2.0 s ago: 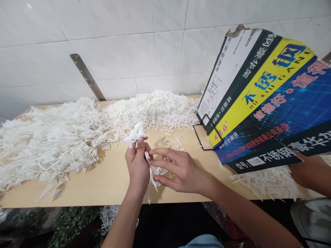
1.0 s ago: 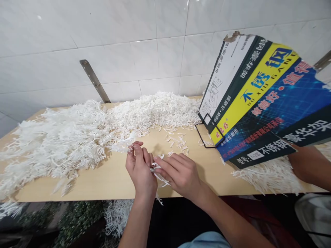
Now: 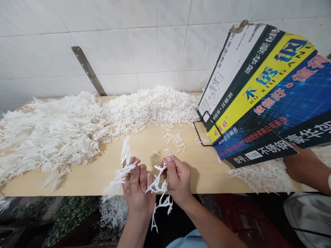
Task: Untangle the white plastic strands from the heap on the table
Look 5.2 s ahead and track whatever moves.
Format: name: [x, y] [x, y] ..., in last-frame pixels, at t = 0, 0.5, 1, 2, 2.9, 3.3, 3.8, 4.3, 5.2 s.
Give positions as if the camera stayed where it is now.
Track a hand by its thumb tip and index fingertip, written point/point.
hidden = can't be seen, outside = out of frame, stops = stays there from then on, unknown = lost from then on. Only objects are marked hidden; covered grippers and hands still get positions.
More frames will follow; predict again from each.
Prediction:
branched white plastic sprig: [157, 185] [142, 193] [161, 177] [162, 177] [166, 180] [169, 179] [162, 180] [168, 177] [166, 182]
left hand: [138, 158]/[139, 161] [121, 154]/[125, 157] [163, 154]/[158, 152] [148, 150]/[152, 156] [161, 154]/[158, 161] [162, 150]/[159, 160] [153, 152]/[150, 163] [163, 156]/[162, 166] [161, 157]/[161, 162]
right hand: [167, 155]/[161, 167] [169, 131]/[164, 134] [161, 148]/[158, 151] [158, 145]/[158, 149] [163, 147]/[162, 154] [160, 153]/[160, 154] [180, 140]/[178, 147] [165, 150]/[167, 155] [171, 137]/[171, 143]

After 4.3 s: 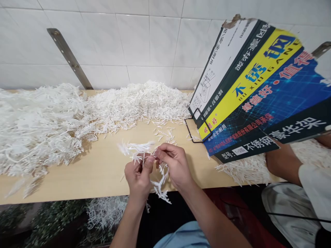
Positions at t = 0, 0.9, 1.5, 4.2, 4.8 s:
branched white plastic sprig: [158, 176] [155, 182] [147, 183] hidden hidden
small tangle of white plastic strands: hidden hidden hidden [158, 131] [161, 125]
left hand: [153, 155]/[151, 166] [150, 156]/[150, 161] [143, 152]/[151, 155] [135, 188]/[141, 175] [159, 126]/[159, 122]
right hand: [155, 148]/[157, 154] [162, 135]/[161, 141] [183, 158]/[185, 173] [161, 113]/[154, 118] [164, 113]/[162, 115]

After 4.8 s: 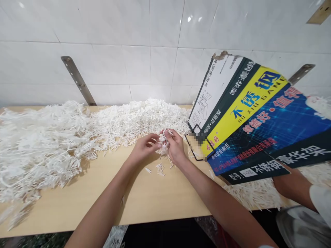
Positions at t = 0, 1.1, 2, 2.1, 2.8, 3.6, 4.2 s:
small tangle of white plastic strands: [162, 143] [156, 146] [156, 140] [156, 139] [155, 137] [153, 138] [154, 142]
left hand: [161, 145]/[160, 140] [157, 142]/[151, 129] [158, 137]/[156, 144] [157, 137]/[155, 142] [161, 138]/[158, 144] [160, 136]/[159, 149] [158, 137]/[158, 148]
right hand: [166, 131]/[164, 132] [159, 145]/[156, 144] [162, 137]/[164, 139] [163, 137]/[165, 139] [159, 137]/[159, 136] [158, 137]/[158, 137] [169, 131]/[169, 132]

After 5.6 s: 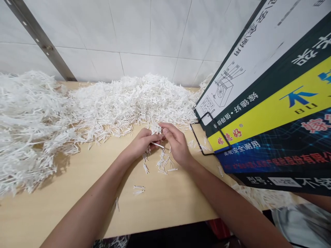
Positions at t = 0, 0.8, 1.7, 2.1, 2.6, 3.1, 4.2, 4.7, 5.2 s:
small tangle of white plastic strands: [157, 133] [159, 134] [159, 138] [160, 135] [163, 140] [160, 136] [163, 136] [165, 134] [163, 138]
left hand: [163, 137]/[154, 148] [165, 140]/[153, 150] [166, 142]/[154, 152] [167, 140]/[159, 150] [167, 148]/[154, 154] [166, 141]/[158, 151] [170, 138]/[161, 150] [167, 131]/[161, 145] [165, 137]/[161, 146]
right hand: [162, 130]/[159, 128] [167, 124]/[164, 126] [164, 126]/[160, 135] [159, 132]/[160, 132] [171, 122]/[171, 132] [161, 130]/[163, 138] [164, 128]/[166, 135] [169, 128]/[168, 131] [163, 128]/[164, 132]

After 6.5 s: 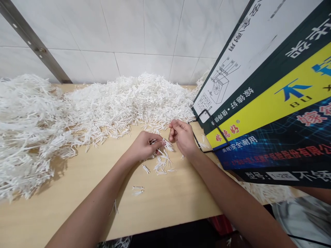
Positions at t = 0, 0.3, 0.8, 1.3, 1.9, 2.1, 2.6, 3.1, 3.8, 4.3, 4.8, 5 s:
small tangle of white plastic strands: [163, 143] [157, 137] [160, 133] [161, 136] [159, 131] [158, 134] [155, 137] [156, 128] [159, 131] [162, 130] stops
left hand: [167, 140]/[163, 149] [163, 133]/[164, 141] [161, 132]/[157, 141] [163, 132]/[162, 141] [157, 128]/[155, 137] [160, 132]/[160, 139] [159, 131]/[156, 140] [156, 130]/[157, 119] [157, 127]/[158, 125] [158, 129]/[158, 128] [157, 131]/[157, 140] [159, 132]/[153, 143]
right hand: [168, 121]/[167, 127] [157, 131]/[156, 132] [165, 123]/[162, 122] [162, 124]/[163, 131] [162, 126]/[157, 124] [161, 125]/[160, 133] [178, 116]/[175, 124] [164, 126]/[162, 124] [162, 126]/[162, 127] [160, 130]/[159, 132] [161, 131]/[160, 132] [161, 133]/[161, 134]

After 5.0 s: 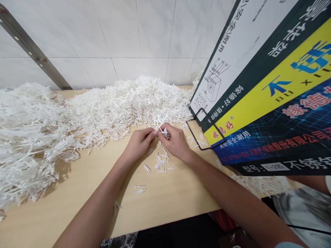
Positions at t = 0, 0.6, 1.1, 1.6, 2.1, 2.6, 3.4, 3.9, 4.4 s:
small tangle of white plastic strands: [161, 129] [164, 129] [161, 130] [166, 130] [162, 128] [161, 132] [166, 130] [165, 131] [175, 126]
left hand: [157, 131]/[152, 142] [160, 135]/[153, 147] [155, 127]/[154, 133] [151, 125]/[147, 141] [158, 132]/[158, 123] [154, 128]/[157, 132] [160, 138]/[163, 128] [156, 138]/[156, 144] [159, 135]/[153, 148]
right hand: [159, 133]/[159, 134] [165, 130]/[170, 137] [159, 128]/[162, 134] [164, 125]/[166, 131] [159, 126]/[161, 129] [161, 125]/[160, 133] [157, 128]/[158, 131] [156, 129]/[160, 134] [167, 122]/[169, 127]

